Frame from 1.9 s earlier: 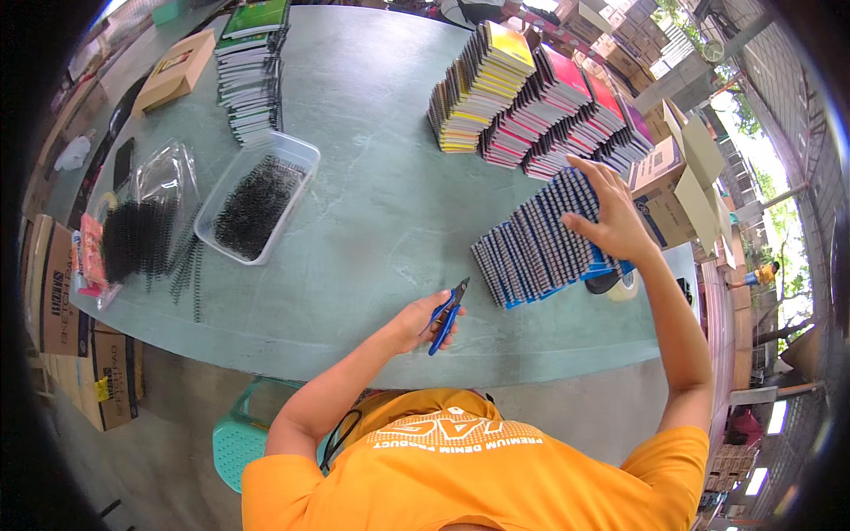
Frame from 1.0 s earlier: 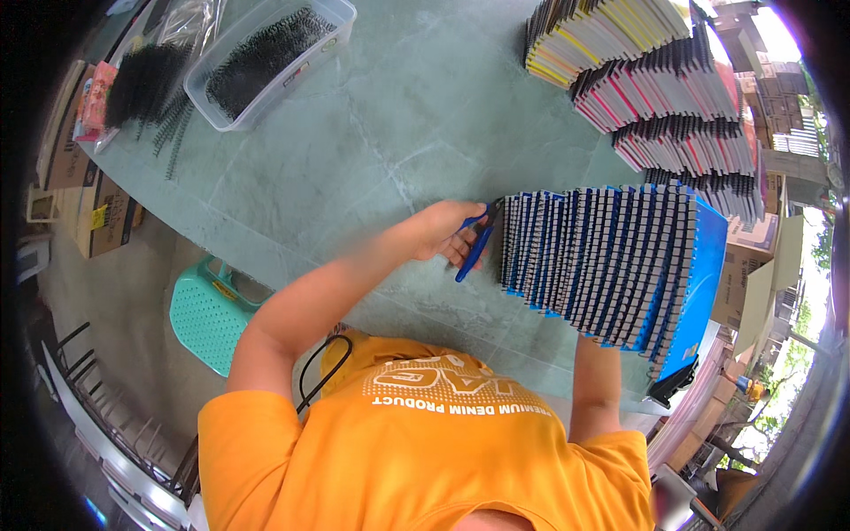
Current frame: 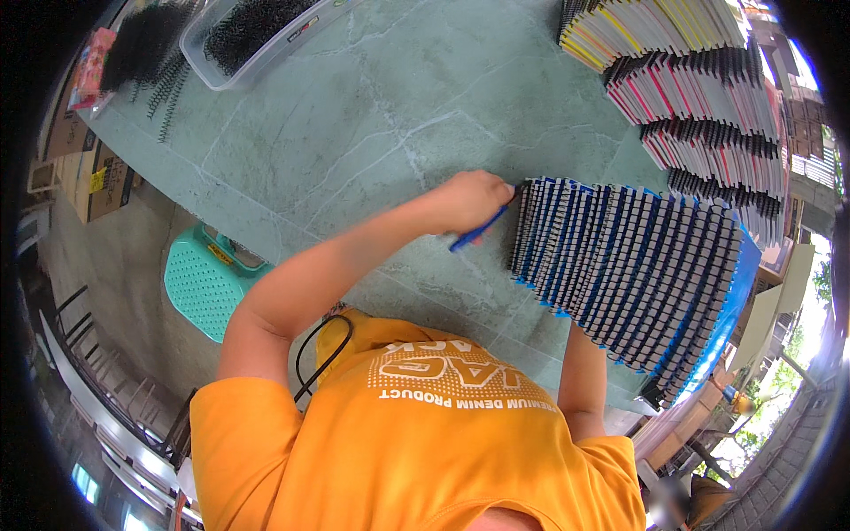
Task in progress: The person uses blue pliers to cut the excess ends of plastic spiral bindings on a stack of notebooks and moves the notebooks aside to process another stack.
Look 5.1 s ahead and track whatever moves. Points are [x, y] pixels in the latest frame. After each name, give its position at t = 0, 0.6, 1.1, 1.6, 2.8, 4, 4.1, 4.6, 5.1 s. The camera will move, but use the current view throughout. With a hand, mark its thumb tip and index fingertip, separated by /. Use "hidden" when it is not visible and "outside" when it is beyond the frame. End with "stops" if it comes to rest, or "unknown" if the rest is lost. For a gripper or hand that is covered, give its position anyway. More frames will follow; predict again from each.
blue pliers: [489, 220] [496, 225] [497, 220] [517, 190] [515, 218] [524, 218] [544, 193] [524, 224] [492, 227]
left hand: [507, 199]/[497, 213] [511, 198]/[508, 224] [517, 195]/[507, 213] [519, 210]/[504, 193] [531, 187]/[525, 220] [545, 192]/[535, 220] [542, 202]/[525, 187] [541, 196]/[533, 228] [548, 202]/[530, 221]
right hand: [633, 246]/[595, 232] [635, 249]/[596, 236] [636, 248]/[596, 235] [635, 244]/[594, 233] [642, 223]/[597, 213] [639, 197]/[590, 192] [642, 199]/[593, 196] [652, 174]/[605, 193] [642, 176]/[608, 194]

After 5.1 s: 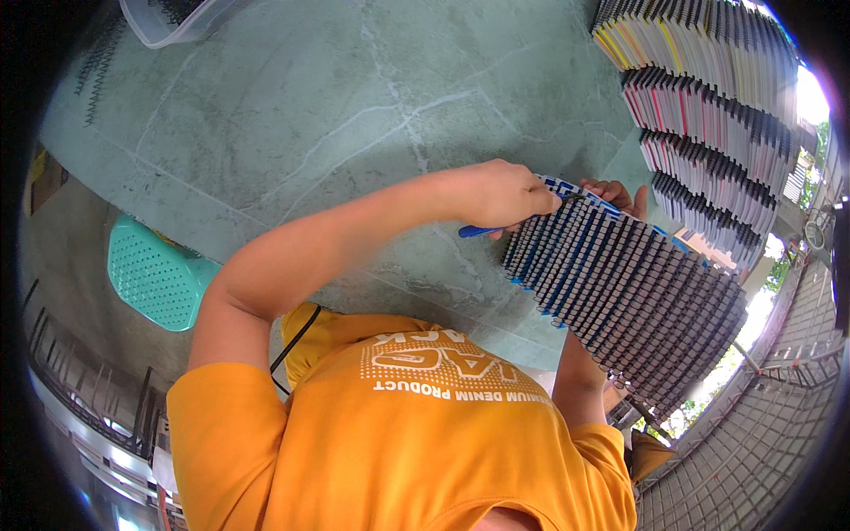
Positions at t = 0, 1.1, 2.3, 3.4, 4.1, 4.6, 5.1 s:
blue pliers: [491, 226] [562, 212] [536, 233] [548, 238] [564, 234] [576, 215] [597, 219]
left hand: [560, 212]/[530, 221] [567, 223]/[533, 227] [563, 210]/[538, 241] [573, 217]/[543, 246] [593, 212]/[562, 244] [587, 231]/[557, 209] [609, 229]/[569, 240]
right hand: [641, 185]/[609, 200] [660, 210]/[624, 211] [637, 191]/[602, 205] [685, 211]/[650, 220] [696, 215]/[659, 227] stops

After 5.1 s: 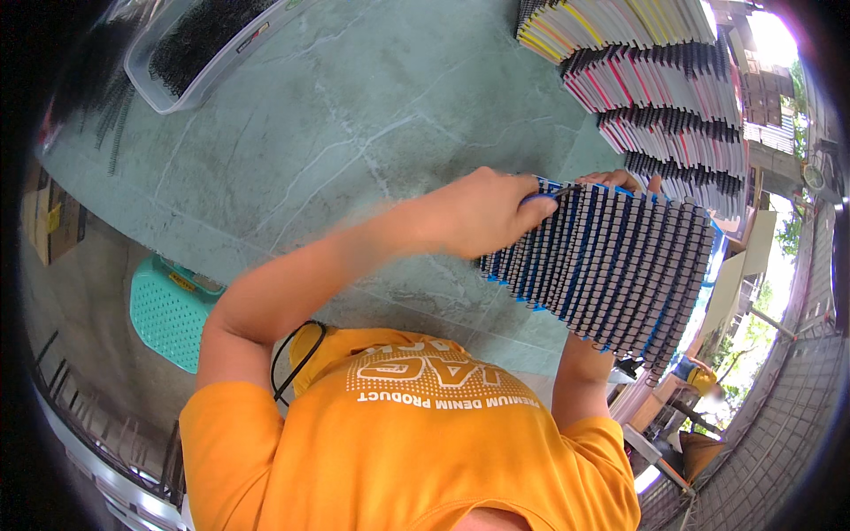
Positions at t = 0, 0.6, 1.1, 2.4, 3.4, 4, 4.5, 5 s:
blue pliers: [545, 196] [530, 228] [545, 228] [575, 205] [596, 245] [580, 243] [610, 248] [614, 246]
stack of blue spiral notebooks: [602, 263] [605, 258] [608, 262] [619, 272] [625, 278] stops
left hand: [554, 200]/[528, 225] [550, 202]/[531, 219] [566, 192]/[543, 241] [579, 222]/[542, 197] [620, 199]/[571, 252] [613, 215]/[564, 242] [629, 198]/[589, 255] [638, 206]/[588, 249]
right hand: [656, 172]/[612, 185] [654, 174]/[609, 189] [775, 248]/[720, 181] [709, 263]/[693, 206] [705, 271]/[692, 211] [689, 278]/[707, 202] [680, 252]/[689, 207] [678, 260]/[697, 206]

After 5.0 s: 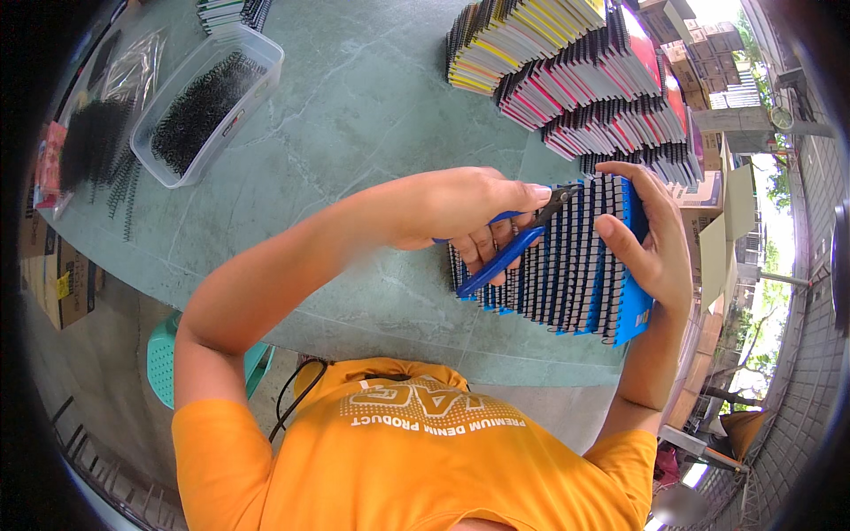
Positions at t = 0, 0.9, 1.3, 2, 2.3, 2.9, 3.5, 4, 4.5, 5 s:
blue pliers: [525, 230] [556, 192] [551, 228] [565, 186] [396, 170] [343, 226] stops
stack of blue spiral notebooks: [564, 262] [563, 263] [567, 266] [562, 260] [556, 255] [544, 221] [409, 41] outside outside outside
clear plastic tub of coil offcuts: [206, 106] [206, 106] [206, 106] [206, 106] [206, 106] [206, 106] [206, 106] [206, 106] [193, 128] [128, 93]
left hand: [546, 192]/[524, 245] [564, 201]/[525, 202] [572, 195]/[552, 238] [569, 206]/[532, 173] [401, 188]/[380, 167] [456, 234]/[439, 223] [344, 79]/[358, 95] outside [153, 147]/[149, 136] [121, 112]/[116, 110]
right hand: [598, 225]/[613, 175] [606, 218]/[613, 184] [604, 221]/[612, 185] [600, 215]/[610, 180] [705, 183]/[657, 145] [537, 255]/[517, 234] [433, 108]/[405, 96] [426, 30]/[401, 28] [210, 125]/[241, 91] [287, 53]/[289, 47]

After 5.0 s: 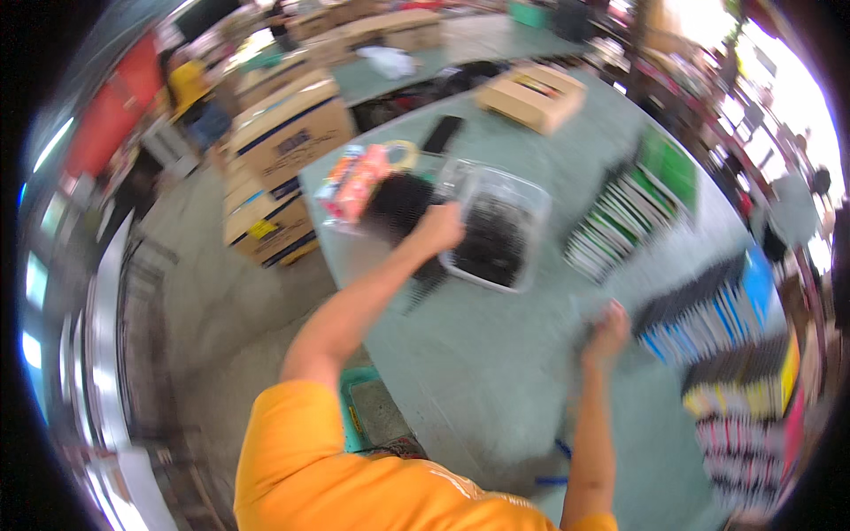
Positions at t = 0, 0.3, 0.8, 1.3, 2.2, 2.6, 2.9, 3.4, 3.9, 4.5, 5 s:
blue pliers: [559, 465] [559, 465] [559, 465] [559, 465] [559, 465] [559, 465] [559, 465] [559, 465] [559, 465] [559, 465] [559, 485]
clear plastic tub of coil offcuts: [494, 228] [512, 222] [512, 222] [512, 222] [512, 222] [509, 225] [559, 324] [557, 370] stops
stack of green spiral notebooks: [634, 206] [644, 213] [652, 228] [664, 358] [675, 485] outside outside [676, 507] [673, 510] [671, 522] [681, 508]
left hand: [470, 226]/[464, 216] [586, 175]/[590, 188] [612, 212]/[634, 227] [598, 348]/[596, 348] [572, 395]/[573, 368] [479, 252]/[486, 243] [520, 349]/[530, 342] [668, 494]/[679, 461] [691, 461]/[697, 441] [644, 485]/[652, 450] [537, 486]/[559, 472]
right hand: [616, 314]/[616, 304] [656, 269]/[641, 264] [659, 272]/[642, 259] [651, 403]/[636, 386] [678, 504]/[670, 489] [727, 511]/[740, 473] [729, 514]/[741, 477] [720, 488]/[707, 465] [745, 480]/[730, 455] [761, 491]/[765, 471] [617, 492]/[647, 456]

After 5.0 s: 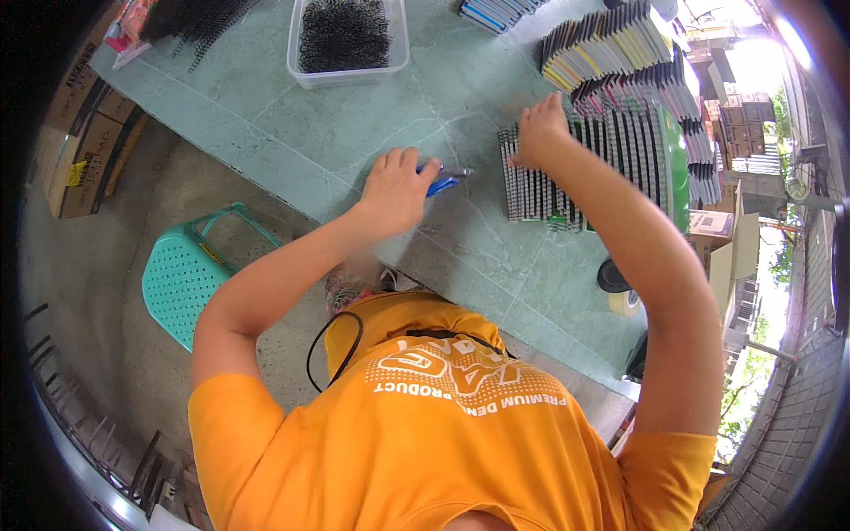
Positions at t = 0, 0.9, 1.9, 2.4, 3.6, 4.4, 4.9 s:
blue pliers: [440, 181] [428, 105] [422, 98] [419, 105] [463, 123] [472, 120] [470, 120]
stack of green spiral notebooks: [604, 166] [566, 180] stops
left hand: [415, 193]/[429, 163] [467, 160]/[469, 140] [464, 155]/[468, 134] [468, 152]/[470, 138] [470, 149]/[471, 136] [477, 150]/[481, 135] [474, 147]/[480, 133]
right hand: [514, 164]/[522, 116] [502, 144]/[508, 143] [503, 132]/[508, 132] [505, 145]/[510, 146] [508, 142]/[514, 141] [514, 139]/[514, 144] [519, 141]/[513, 143]

